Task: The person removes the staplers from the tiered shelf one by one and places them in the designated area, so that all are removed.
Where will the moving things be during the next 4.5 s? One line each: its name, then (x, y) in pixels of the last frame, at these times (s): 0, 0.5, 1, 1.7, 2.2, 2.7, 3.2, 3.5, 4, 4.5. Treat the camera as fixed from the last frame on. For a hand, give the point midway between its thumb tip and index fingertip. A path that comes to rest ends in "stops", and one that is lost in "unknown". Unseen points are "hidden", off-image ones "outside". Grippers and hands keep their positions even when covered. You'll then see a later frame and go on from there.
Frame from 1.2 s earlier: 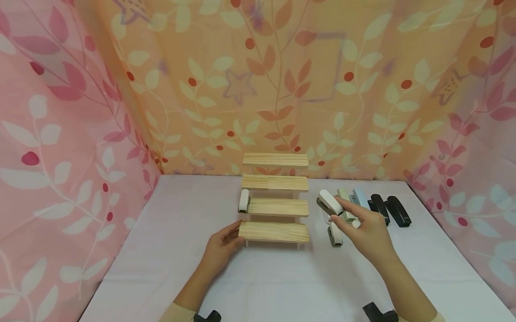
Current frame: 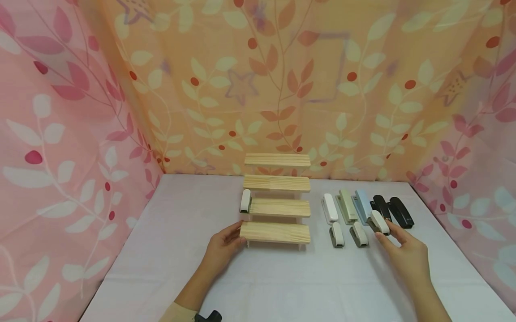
small white stapler: (378, 223) (379, 230) (377, 233) stops
right hand: (381, 227) (383, 233) (381, 238) (379, 240) (381, 225) (337, 195) (289, 189) (266, 194) (247, 201) (243, 203)

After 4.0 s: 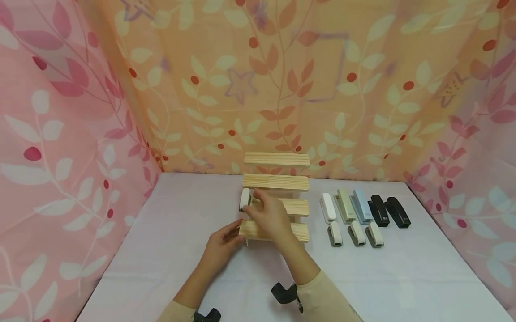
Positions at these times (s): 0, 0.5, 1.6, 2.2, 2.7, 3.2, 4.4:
small white stapler: (244, 199) (245, 199) (247, 199) (268, 194) (306, 190) (352, 197) (402, 222)
right hand: (247, 200) (243, 202) (245, 203) (268, 199) (309, 194) (356, 202) (408, 226)

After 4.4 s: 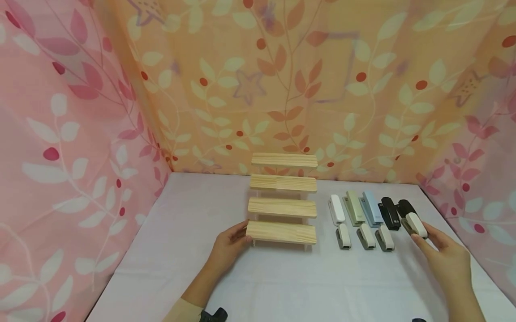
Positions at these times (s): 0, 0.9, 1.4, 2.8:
small white stapler: (414, 225) (407, 238) stops
right hand: (420, 230) (412, 239) (409, 241) (414, 235)

